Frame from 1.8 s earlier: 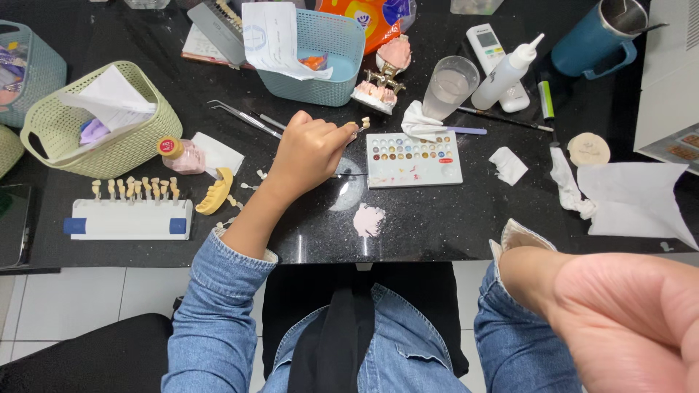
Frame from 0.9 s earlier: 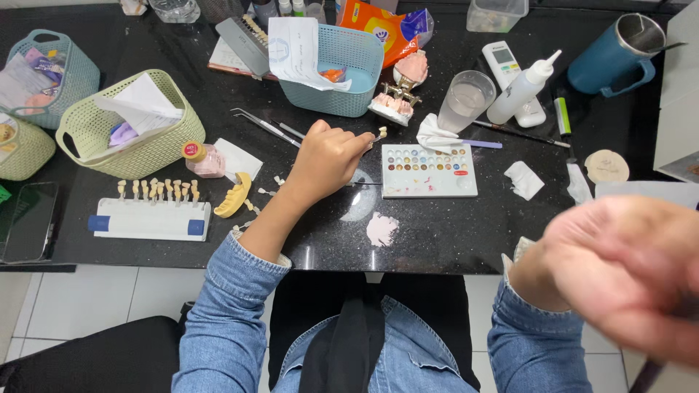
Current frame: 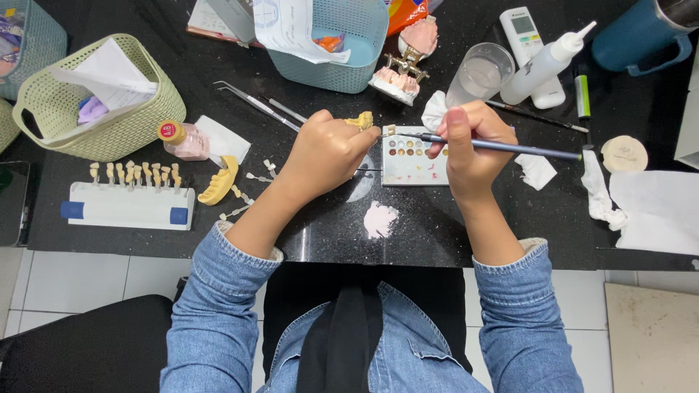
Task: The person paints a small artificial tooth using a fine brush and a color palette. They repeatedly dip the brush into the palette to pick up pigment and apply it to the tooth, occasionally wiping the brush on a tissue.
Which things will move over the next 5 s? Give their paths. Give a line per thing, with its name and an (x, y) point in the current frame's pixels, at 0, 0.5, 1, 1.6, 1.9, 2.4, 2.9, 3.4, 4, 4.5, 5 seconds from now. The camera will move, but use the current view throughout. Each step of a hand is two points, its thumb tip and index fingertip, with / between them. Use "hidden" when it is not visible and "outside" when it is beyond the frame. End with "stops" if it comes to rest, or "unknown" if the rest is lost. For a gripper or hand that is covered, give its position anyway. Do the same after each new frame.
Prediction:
fine brush with blue-grey handle: (488, 145) (483, 157) (485, 154) (487, 151) (490, 149) (487, 150) (443, 161) (380, 180) (447, 171) (446, 176) (435, 188)
metal forceps holding an artificial tooth: (383, 135) (385, 143) (385, 144) (385, 144) (385, 145) (386, 144) (361, 121) (347, 126) (374, 157) (369, 151) (365, 152)
left hand: (367, 143)/(374, 136) (367, 154)/(374, 143) (369, 155)/(375, 144) (369, 154)/(375, 144) (369, 154)/(375, 145) (370, 154)/(377, 144) (367, 131)/(370, 126) (356, 124)/(364, 119) (373, 146)/(383, 146) (371, 150)/(382, 148) (375, 156)/(386, 154)
right hand: (450, 109)/(445, 134) (434, 123)/(439, 139) (432, 121)/(438, 140) (432, 118)/(440, 137) (434, 117)/(442, 138) (441, 119)/(443, 140) (416, 127)/(412, 104) (352, 164)/(359, 154) (416, 145)/(406, 148) (418, 162)/(427, 158) (397, 174)/(406, 168)

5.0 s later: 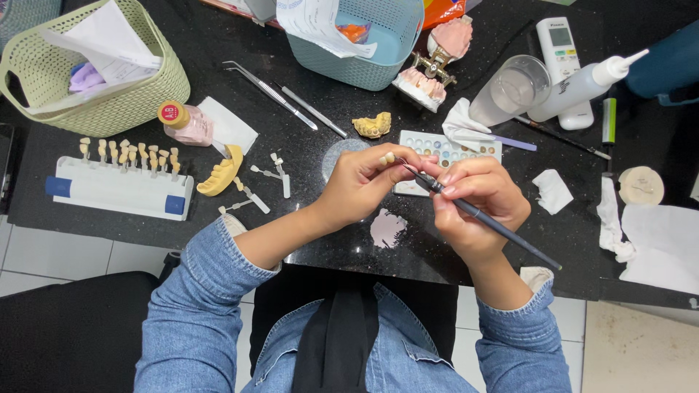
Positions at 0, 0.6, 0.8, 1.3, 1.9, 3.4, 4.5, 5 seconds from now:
fine brush with blue-grey handle: (478, 215) (478, 210) (481, 212) (477, 215) (476, 217) (433, 190) (520, 147) (530, 150)
metal forceps holding an artificial tooth: (400, 163) (399, 161) (399, 161) (399, 160) (400, 161) (394, 154) (515, 96) (528, 96)
left hand: (410, 168)/(423, 168) (409, 168)/(422, 166) (410, 169)/(421, 167) (408, 167)/(421, 164) (410, 165)/(421, 166) (388, 140)/(404, 138) (407, 148)/(423, 137) (361, 146)/(359, 142)
right hand: (436, 193)/(448, 190) (433, 189)/(445, 185) (433, 189)/(444, 185) (429, 189)/(440, 187) (429, 189)/(440, 190) (394, 180)/(405, 163) (498, 111)/(506, 108) (513, 115)/(526, 107)

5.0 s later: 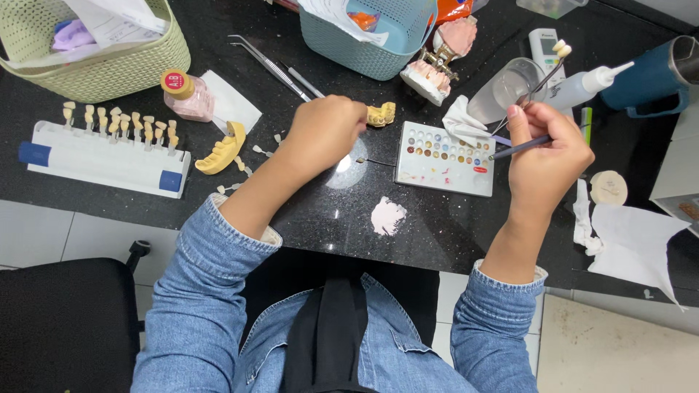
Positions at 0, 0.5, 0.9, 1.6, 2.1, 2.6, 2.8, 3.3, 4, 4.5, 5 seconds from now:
fine brush with blue-grey handle: (526, 145) (521, 146) (487, 174) (403, 316) (443, 336) (475, 335) (480, 333) (479, 243) (486, 132) (456, 136) (455, 141)
metal forceps holding an artificial tooth: (529, 95) (516, 96) (458, 129) (374, 276) (420, 307) (459, 306) (461, 299) (462, 202) (468, 85) (431, 98) (433, 100)
tooth shade tab on a thin stem: (372, 162) (375, 157) (378, 153) (370, 160) (377, 163) (387, 172) (413, 224) (443, 197) (432, 50) (417, 65) (419, 65)
left hand: (365, 133)/(363, 130) (374, 152)/(374, 151) (360, 142)/(360, 138) (335, 168)/(333, 160) (365, 153)/(368, 148) (369, 174)/(373, 168) (399, 212)/(406, 208) (438, 191)/(439, 183) (434, 60)/(441, 67) (419, 73)/(420, 80) (420, 74)/(422, 81)
right hand: (513, 112)/(526, 105) (501, 112)/(512, 107) (447, 154)/(452, 145) (375, 292)/(381, 281) (419, 323)/(422, 312) (453, 318)/(456, 309) (455, 312)/(459, 302) (449, 220)/(455, 206) (459, 105)/(459, 100) (428, 117)/(429, 113) (425, 116)/(428, 107)

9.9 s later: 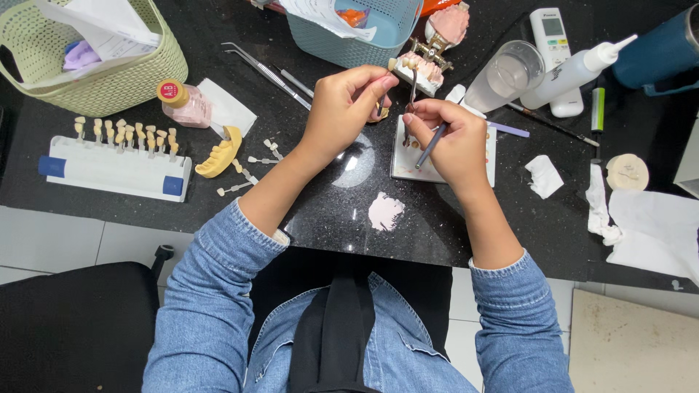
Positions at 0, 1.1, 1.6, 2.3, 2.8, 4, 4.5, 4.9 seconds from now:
fine brush with blue-grey handle: (434, 142) (427, 150) (428, 150) (429, 151) (426, 155) (527, 130) (504, 136) (495, 129)
metal forceps holding an artificial tooth: (412, 104) (396, 120) (398, 120) (399, 121) (398, 123) (398, 156) (392, 159) (391, 158)
tooth shade tab on a thin stem: (390, 73) (383, 78) (384, 80) (381, 81) (371, 142) hidden hidden (382, 120)
left hand: (390, 81)/(395, 82) (384, 84)/(391, 89) (384, 86)/(393, 91) (377, 96)/(379, 103) (365, 148)/(364, 140) (394, 169)/(395, 168) (387, 170)/(390, 163) (387, 167)/(389, 162)
right hand: (403, 116)/(408, 104) (396, 132)/(396, 134) (397, 131)/(397, 131) (398, 132)/(399, 132) (397, 135)/(399, 133) (497, 103)/(486, 129) (461, 122)/(466, 135) (452, 119)/(464, 137)

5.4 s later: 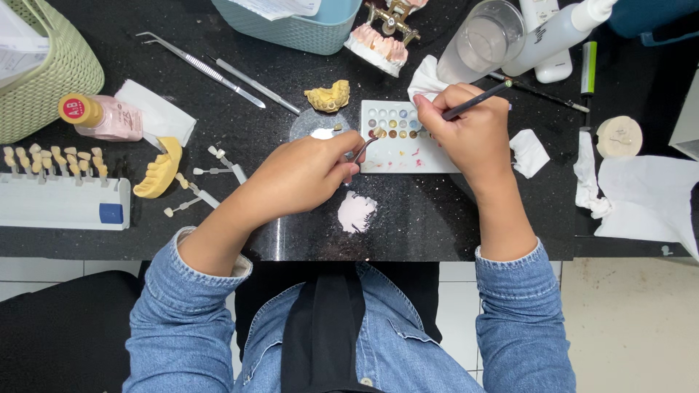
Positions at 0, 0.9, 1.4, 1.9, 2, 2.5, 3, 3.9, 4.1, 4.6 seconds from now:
fine brush with blue-grey handle: (465, 106) (481, 102) (543, 171) (527, 175) (526, 176) (521, 174) stops
metal forceps holding an artificial tooth: (359, 151) (357, 148) (378, 164) (383, 176) stops
left hand: (357, 170)/(356, 154) (357, 158)/(355, 154) (368, 177)/(365, 174) (372, 189)/(367, 187) stops
right hand: (418, 101)/(435, 116) (440, 89)/(444, 113) (493, 144)/(490, 152) (462, 143)/(464, 157) (461, 143)/(464, 156) (455, 142)/(461, 162) stops

